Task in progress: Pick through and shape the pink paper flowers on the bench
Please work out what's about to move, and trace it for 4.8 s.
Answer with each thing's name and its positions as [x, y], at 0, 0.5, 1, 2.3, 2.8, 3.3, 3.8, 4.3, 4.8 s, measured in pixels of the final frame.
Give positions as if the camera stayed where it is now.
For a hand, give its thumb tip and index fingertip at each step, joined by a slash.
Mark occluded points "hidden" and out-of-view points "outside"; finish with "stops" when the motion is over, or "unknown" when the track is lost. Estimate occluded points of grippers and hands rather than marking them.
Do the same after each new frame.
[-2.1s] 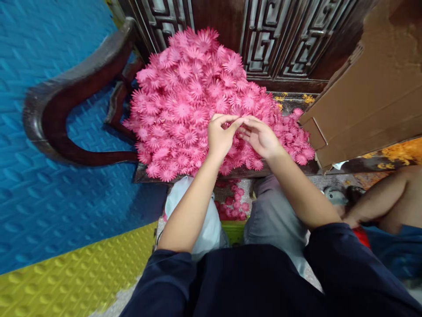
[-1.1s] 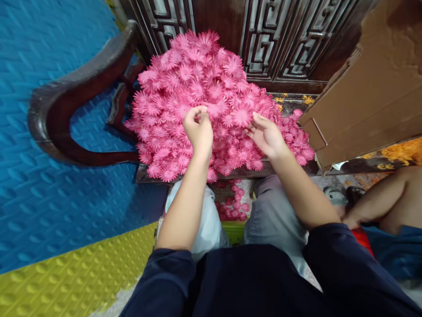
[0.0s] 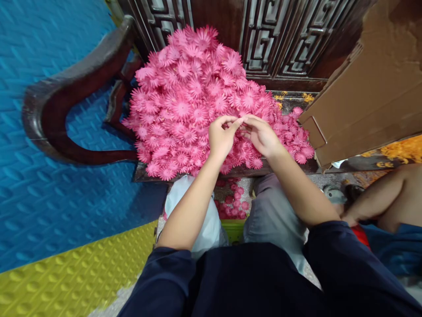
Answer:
left hand: [242, 119]/[241, 122] [240, 123]/[242, 124] [235, 121]/[236, 120] [223, 115]/[224, 117] [223, 112]/[222, 116] [221, 110]/[219, 116] [231, 116]/[226, 117] [236, 121]/[240, 123] [236, 115]/[237, 119]

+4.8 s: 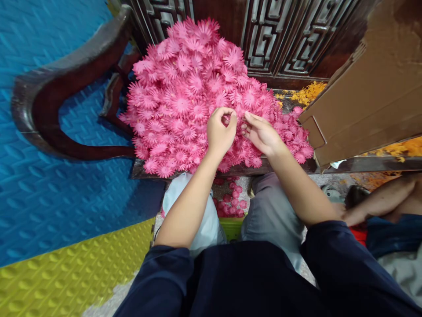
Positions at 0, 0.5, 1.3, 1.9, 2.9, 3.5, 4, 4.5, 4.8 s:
pink paper flower stack: [241, 116] [242, 115] [265, 106] [237, 117] [261, 102] [248, 110] [236, 119] [239, 117] [242, 117]
pink paper flower: hidden hidden hidden hidden [214, 97] [226, 103] hidden hidden hidden
left hand: [237, 112]/[237, 117] [240, 110]/[239, 117] [212, 102]/[210, 108] [234, 116]/[234, 117] [222, 103]/[210, 95] [227, 107]/[224, 110] [233, 118]/[235, 119] [238, 119]/[239, 120] [243, 116]/[240, 118]
right hand: [244, 114]/[242, 116] [246, 111]/[245, 117] [268, 103]/[263, 111] [239, 116]/[236, 119] [258, 108]/[258, 100] [247, 114]/[251, 107] [235, 118]/[238, 115] [239, 115]/[240, 118] [239, 116]/[241, 118]

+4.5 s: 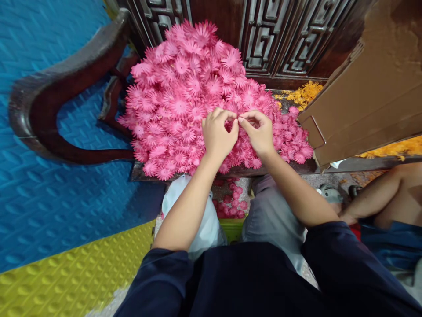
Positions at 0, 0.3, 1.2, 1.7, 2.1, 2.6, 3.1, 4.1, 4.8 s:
pink paper flower stack: [237, 118] [240, 118] [240, 116] [251, 109] [242, 119] [239, 122] [240, 122] [271, 50] hidden
left hand: [237, 120]/[237, 122] [241, 117]/[239, 120] [238, 112]/[236, 122] [209, 100]/[205, 107] [239, 116]/[236, 120] [236, 121]/[237, 126] [232, 121]/[231, 124] [219, 106]/[217, 104] [209, 113]/[211, 110]
right hand: [238, 117]/[239, 119] [238, 117]/[240, 120] [243, 113]/[242, 118] [259, 104]/[252, 112] [243, 117]/[245, 118] [240, 123]/[241, 123] [240, 118]/[241, 119] [282, 59]/[272, 59] [287, 108]/[283, 109]

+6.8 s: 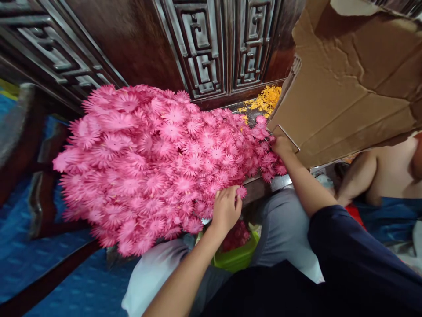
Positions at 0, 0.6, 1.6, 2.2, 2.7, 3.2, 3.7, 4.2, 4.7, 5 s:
small pink paper flower: hidden [263, 136] [221, 184] [226, 184] [232, 180] [282, 129] hidden hidden hidden hidden
pink paper flower stack: hidden hidden hidden hidden hidden hidden hidden hidden [266, 128] [251, 129]
left hand: [237, 196]/[240, 189] [230, 187]/[233, 182] [205, 183]/[208, 184] [230, 193]/[225, 186] [228, 187]/[226, 177] [234, 192]/[237, 186] [238, 201]/[241, 197] [234, 201]/[238, 196] [232, 197]/[236, 192] [231, 196]/[235, 191]
right hand: [273, 146]/[272, 145] [264, 137]/[262, 135] [233, 184]/[230, 184] [232, 182]/[226, 181] [236, 181]/[239, 178] [283, 133]/[284, 133] [267, 136]/[265, 136] [262, 136]/[262, 134] [265, 126]/[265, 129] [252, 127]/[252, 136]

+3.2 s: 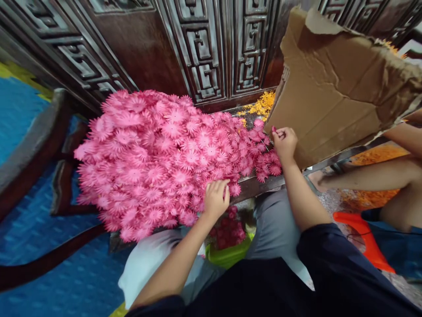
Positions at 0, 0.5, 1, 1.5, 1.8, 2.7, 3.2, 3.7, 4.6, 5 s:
pink paper flower stack: hidden hidden hidden [261, 130] [244, 130] [189, 185] [200, 180] [201, 180] [204, 178] [204, 182]
left hand: [226, 187]/[229, 182] [229, 195]/[233, 192] [226, 195]/[230, 191] [223, 192]/[227, 188] [222, 190]/[227, 186] [189, 186]/[188, 182] [199, 180]/[198, 178] [200, 179]/[201, 181] [201, 178]/[203, 176] [203, 180]/[204, 185]
right hand: [276, 134]/[276, 134] [262, 137]/[262, 138] [258, 138]/[259, 136] [259, 127]/[260, 130] [246, 128]/[245, 136] [185, 192]/[202, 194] [197, 187]/[206, 187] [199, 189]/[213, 189] [202, 186]/[207, 178] [204, 190]/[209, 181]

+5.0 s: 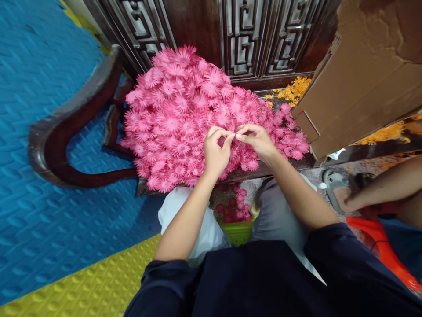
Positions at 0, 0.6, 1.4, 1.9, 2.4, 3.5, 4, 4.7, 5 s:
pink paper flower stack: [235, 134] [234, 136] [237, 132] [234, 134] [238, 131] [230, 128] [247, 119] [240, 130] [239, 134]
left hand: [233, 133]/[233, 138] [234, 131]/[229, 141] [231, 132]/[233, 133] [228, 133]/[228, 138] [234, 134]/[233, 134] [216, 124]/[217, 128] [187, 116]/[186, 119] [236, 133]/[233, 131] [239, 135]/[237, 135]
right hand: [235, 138]/[238, 136] [236, 138]/[237, 136] [239, 129]/[242, 130] [235, 132]/[238, 133] [240, 128]/[243, 130] [239, 130]/[240, 128] [256, 117]/[256, 116] [244, 132]/[247, 131] [236, 138]/[238, 135]

